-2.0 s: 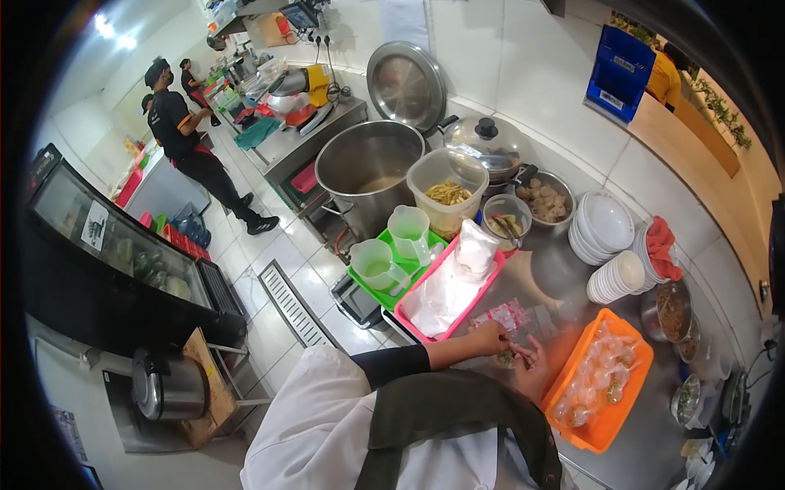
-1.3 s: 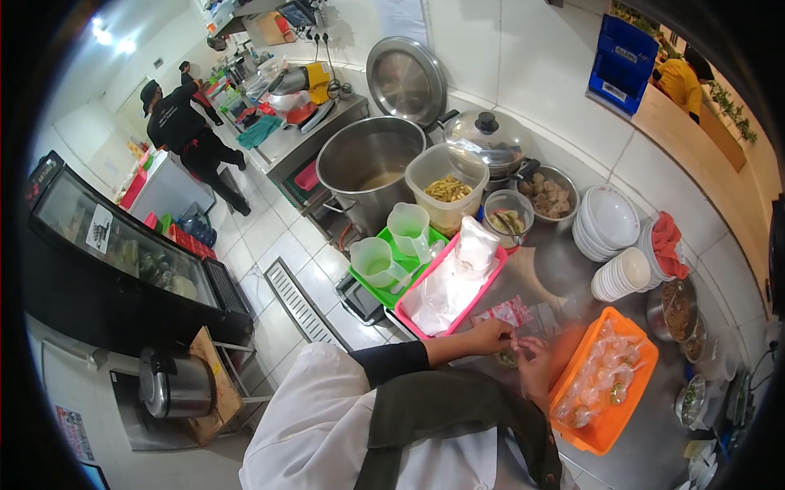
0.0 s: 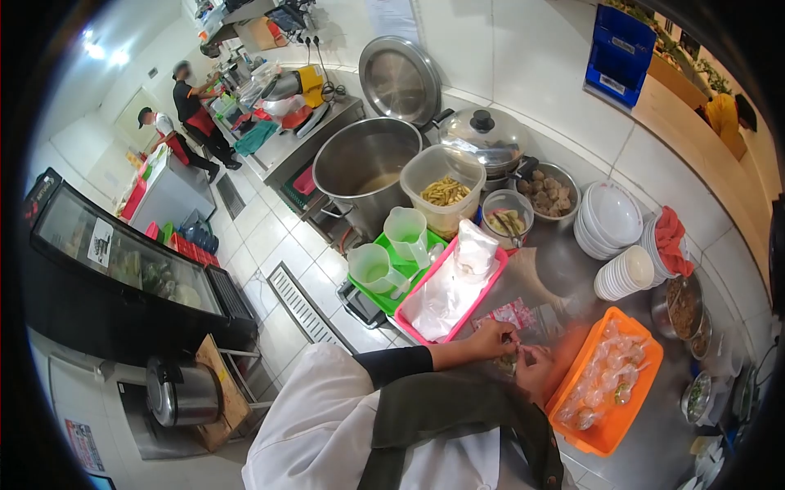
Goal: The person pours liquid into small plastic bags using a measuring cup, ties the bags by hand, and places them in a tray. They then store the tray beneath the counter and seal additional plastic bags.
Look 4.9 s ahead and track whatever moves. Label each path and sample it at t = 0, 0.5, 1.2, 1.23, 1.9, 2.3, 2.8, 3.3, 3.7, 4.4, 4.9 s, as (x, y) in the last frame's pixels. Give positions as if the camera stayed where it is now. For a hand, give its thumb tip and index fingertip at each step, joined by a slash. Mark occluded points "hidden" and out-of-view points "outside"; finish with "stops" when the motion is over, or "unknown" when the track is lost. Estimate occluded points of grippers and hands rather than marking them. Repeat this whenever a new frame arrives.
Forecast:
left hand: (516, 347)/(515, 342) (511, 345)/(517, 342) (516, 352)/(516, 346) (516, 352)/(516, 346) (520, 351)/(518, 346) (522, 350)/(521, 345) (521, 356)/(514, 353) (528, 353)/(519, 352) (531, 356)/(525, 356) stops
right hand: (520, 351)/(523, 350) (522, 350)/(524, 347) (524, 351)/(527, 349) (524, 351)/(527, 349) (526, 352)/(528, 347) (522, 351)/(527, 347) (523, 355)/(526, 349) (520, 354)/(524, 346) (516, 356)/(521, 345) (514, 371)/(521, 354) (515, 379)/(519, 362)

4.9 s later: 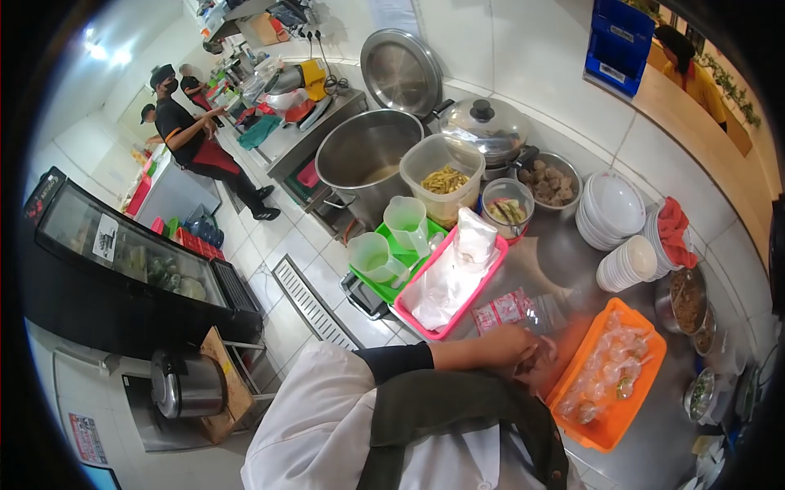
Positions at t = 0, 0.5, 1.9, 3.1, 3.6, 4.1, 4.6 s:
small clear plastic bag with green pickles: hidden (542, 347) (640, 349) stops
small clear plastic bag for liquid: (546, 312) (546, 312) (546, 312) (496, 339) (519, 361) (495, 371) (500, 380)
left hand: (531, 351)/(525, 350) (549, 344)/(547, 344) (513, 343)/(508, 347) (493, 340)/(494, 342) (510, 361)/(508, 360) (486, 354)/(487, 351) (481, 351)/(482, 349)
right hand: (514, 369)/(518, 352) (569, 354)/(571, 350) (591, 339)/(599, 325) (540, 356)/(542, 346) (575, 387)/(565, 368) (532, 414)/(532, 405) (536, 435)/(533, 427)

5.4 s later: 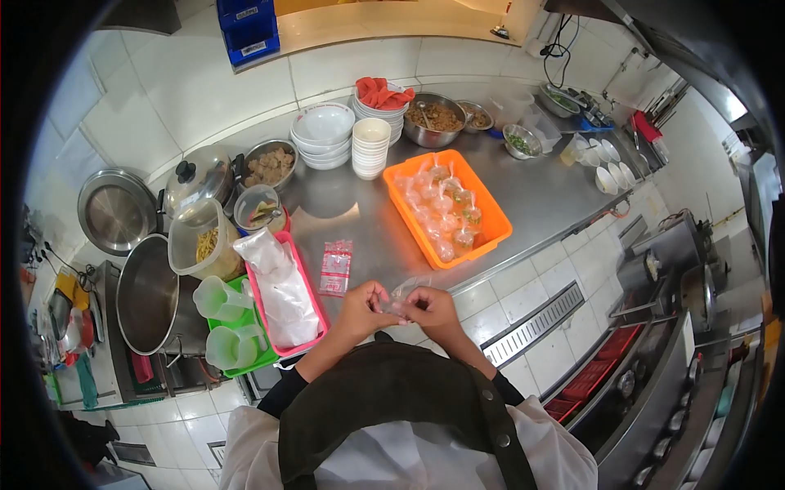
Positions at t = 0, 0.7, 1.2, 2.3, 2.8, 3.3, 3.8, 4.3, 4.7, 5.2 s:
small clear plastic bag for liquid: (400, 300) (385, 319) (416, 284) (472, 236) (470, 236) (454, 245) (444, 238) (441, 241) (444, 236) (435, 235)
left hand: (398, 315)/(386, 302) (370, 302)/(369, 312) (412, 297)/(411, 272) (463, 252)/(464, 248) (461, 250)/(461, 245) (443, 259)/(443, 253) (433, 250)/(432, 243) (430, 254)/(430, 249) (433, 249)/(433, 243) (429, 261)/(426, 251)
right hand: (397, 305)/(408, 312) (408, 321)/(403, 318) (429, 283)/(428, 285) (452, 174)/(452, 173) (464, 181)/(462, 180) (481, 194)/(474, 187) (477, 194)/(472, 190) (474, 195)/(464, 186) (478, 199)/(475, 188) (438, 240)/(435, 226)

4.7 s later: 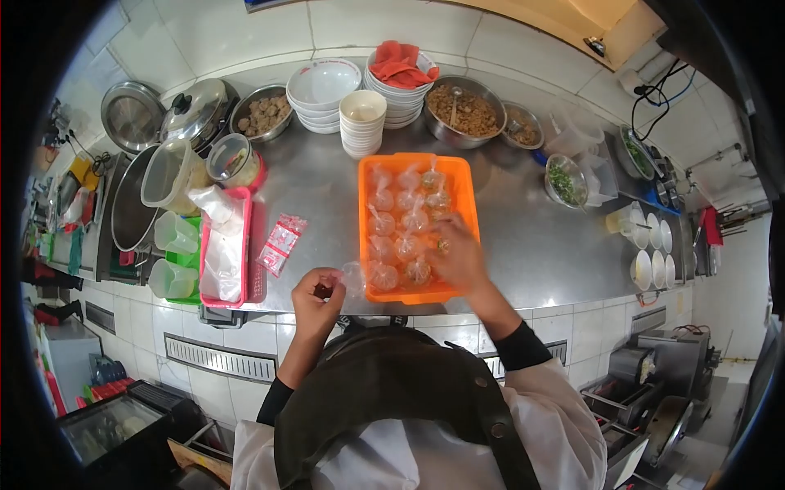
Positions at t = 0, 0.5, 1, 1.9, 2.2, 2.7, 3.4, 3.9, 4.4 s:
small clear plastic bag for liquid: (352, 278) (332, 277) (234, 308) (138, 339) (147, 330) (246, 274) (261, 272) (269, 278) (271, 279)
translucent plastic measuring cup: (172, 281) (172, 281) (172, 281) (165, 279) (147, 274) (257, 273) (265, 274) (267, 280) (261, 281)
left hand: (339, 285)/(340, 278) (320, 299)/(318, 289) (246, 317)/(246, 299) (140, 347)/(136, 337) (147, 339)/(143, 323) (243, 286)/(244, 263) (263, 286)/(267, 259) (270, 291)/(275, 267) (271, 291)/(276, 268)
right hand: (428, 247)/(430, 231) (345, 279)/(342, 264) (263, 312)/(257, 301) (162, 293)/(164, 283) (143, 293)/(141, 279) (263, 298)/(264, 279) (269, 298)/(269, 271) (268, 298)/(270, 275) (259, 298)/(259, 282)

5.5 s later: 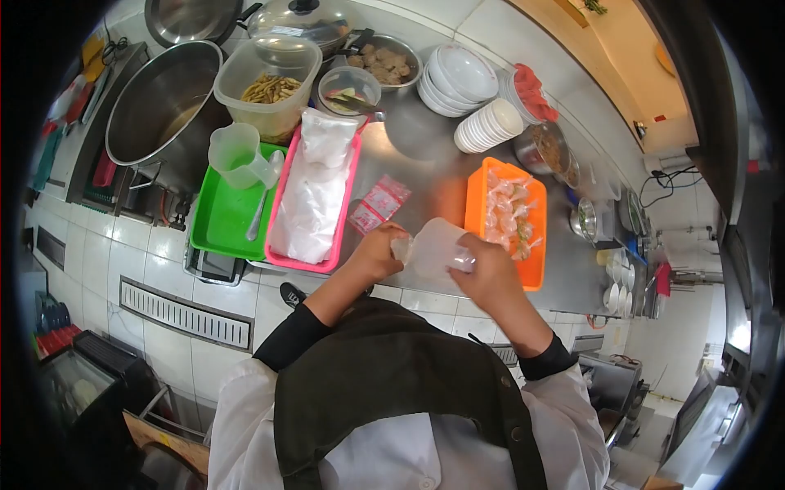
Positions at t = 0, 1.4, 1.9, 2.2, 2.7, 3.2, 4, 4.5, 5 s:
small clear plastic bag for liquid: (401, 249) (399, 257) (412, 263) (415, 258) (417, 260) (415, 247) (436, 231) (433, 251) (437, 243)
translucent plastic measuring cup: (438, 252) (221, 213) stops
left hand: (400, 264)/(408, 240) (398, 270)/(406, 247) (405, 265)/(402, 262) (415, 252)/(403, 253) (425, 242)/(418, 237) (427, 260)/(432, 230) (419, 239)/(419, 242) (437, 258)/(431, 255) (431, 254)/(436, 238)
right hand: (454, 267)/(462, 250) (408, 256)/(405, 256) (421, 255)/(423, 253) (437, 252)/(435, 247) (437, 250)/(430, 232) (430, 243)/(426, 241) (461, 244)/(467, 206) (446, 263)/(443, 258) (436, 229)/(438, 241)

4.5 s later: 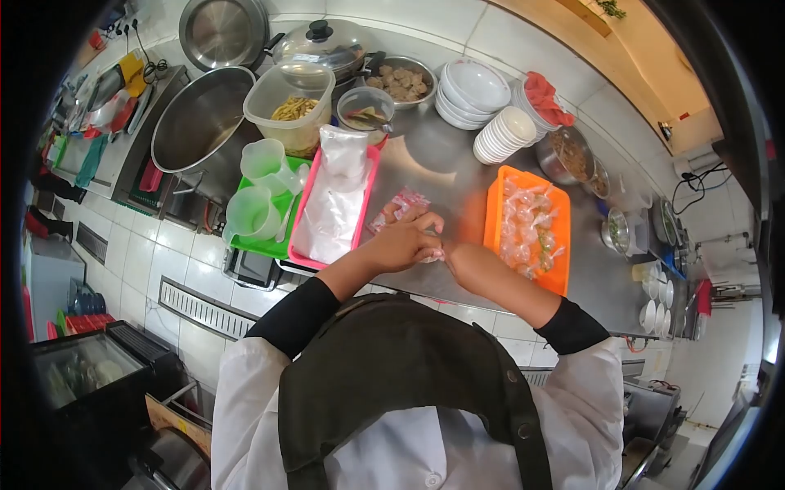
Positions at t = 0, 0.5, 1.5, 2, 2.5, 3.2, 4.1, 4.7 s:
small clear plastic bag for liquid: (435, 250) (440, 243) (497, 177) hidden hidden hidden (426, 264) (427, 258)
left hand: (437, 256)/(433, 254) (434, 253)/(439, 238) (486, 188)/(491, 192) (445, 246)/(444, 241) (411, 262)/(412, 262) (430, 260)/(425, 252) (429, 257)/(426, 255) (422, 251)/(418, 248)
right hand: (448, 262)/(447, 258) (439, 229)/(441, 241) (492, 207)/(487, 210) (447, 215)/(434, 216) (425, 243)/(424, 241) (438, 250)/(436, 245) (437, 256)/(446, 238) (430, 252)/(443, 224)

